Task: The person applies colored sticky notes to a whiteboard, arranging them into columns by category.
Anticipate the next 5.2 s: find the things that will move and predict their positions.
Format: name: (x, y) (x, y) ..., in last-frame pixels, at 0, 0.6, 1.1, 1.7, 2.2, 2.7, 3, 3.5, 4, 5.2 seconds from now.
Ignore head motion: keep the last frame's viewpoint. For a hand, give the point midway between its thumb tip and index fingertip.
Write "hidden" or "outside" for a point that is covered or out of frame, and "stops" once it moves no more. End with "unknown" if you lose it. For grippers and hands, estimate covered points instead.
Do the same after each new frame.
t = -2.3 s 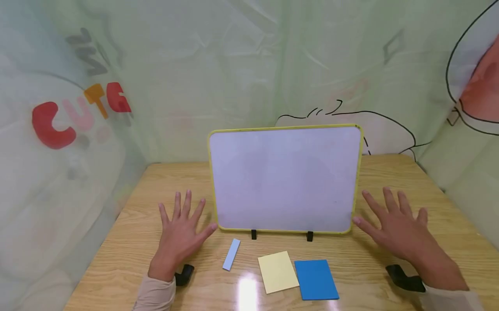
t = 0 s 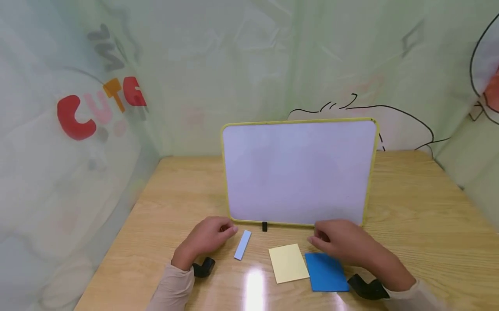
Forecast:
light blue sticky note strip: hidden hidden hidden hidden hidden (242, 242) (244, 242) (242, 241) (244, 235) (246, 227)
left hand: (248, 231) (245, 234) (244, 243) (244, 245) (244, 245) (247, 243) stops
right hand: (324, 243) (275, 250) (261, 253) (255, 253) (255, 248) (255, 244) (259, 243) (258, 242) (258, 235) (260, 223)

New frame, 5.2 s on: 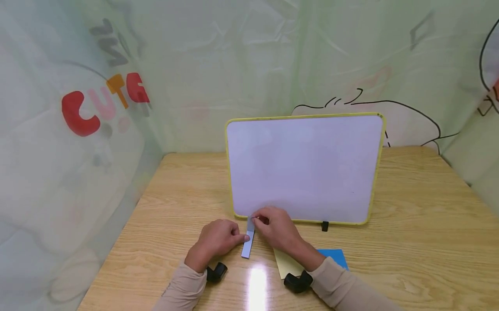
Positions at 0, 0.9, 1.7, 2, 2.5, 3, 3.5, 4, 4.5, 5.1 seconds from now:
light blue sticky note strip: (250, 224) (250, 221) (250, 216) (250, 215) (251, 213) (251, 203) (247, 186) (244, 175) (241, 161) (239, 151)
left hand: (253, 239) (253, 239) (253, 239) (252, 239) (252, 240) (252, 240) (251, 240) (251, 231) (239, 197) (235, 151)
right hand: (264, 219) (262, 219) (262, 218) (264, 217) (264, 216) (264, 205) (260, 188) (256, 178) (252, 164) (251, 154)

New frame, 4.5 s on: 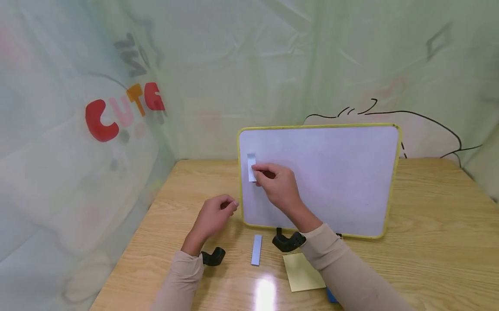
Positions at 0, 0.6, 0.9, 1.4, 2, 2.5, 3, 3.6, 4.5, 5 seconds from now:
light blue sticky note strip: (252, 168) (250, 159) (249, 154) (249, 151) stops
left hand: (249, 204) (246, 158) (249, 142) (257, 132) (260, 130) (261, 131) (262, 130) (261, 129) (255, 132) (248, 157)
right hand: (264, 171) (262, 161) (261, 158) (261, 154) (262, 151) (261, 151) (261, 152) (262, 156) (264, 165) (265, 182)

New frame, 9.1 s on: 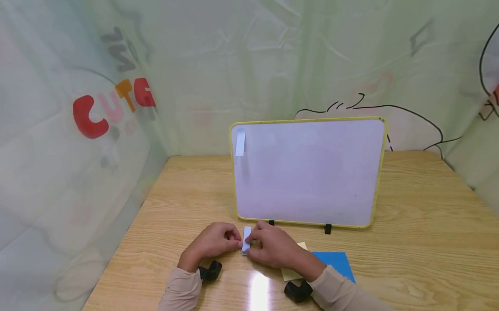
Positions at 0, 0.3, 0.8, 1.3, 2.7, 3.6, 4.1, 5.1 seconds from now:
light blue sticky note strip: hidden hidden (247, 242) (246, 242) (250, 232) (254, 225) (257, 219) (252, 210)
right hand: (258, 248) (260, 246) (259, 246) (260, 245) (264, 227) (269, 217) (273, 212) (267, 213)

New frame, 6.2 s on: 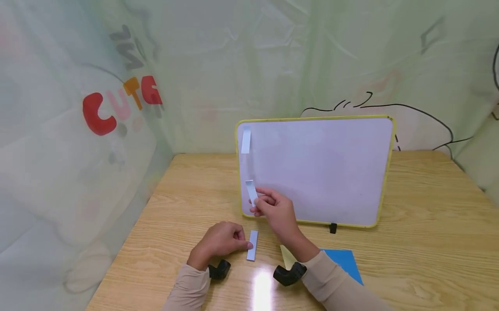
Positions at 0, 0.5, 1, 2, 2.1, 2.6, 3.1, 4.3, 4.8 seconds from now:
light blue sticky note strip: (252, 193) (254, 186) (253, 179) (248, 171) (248, 170) (248, 168) stops
left hand: (258, 245) (258, 245) (257, 239) (246, 171) (246, 166) (255, 159) (256, 156) (256, 153) (262, 161)
right hand: (266, 195) (266, 189) (265, 182) (260, 173) (260, 172) (259, 170) (260, 170) (261, 175) (263, 177)

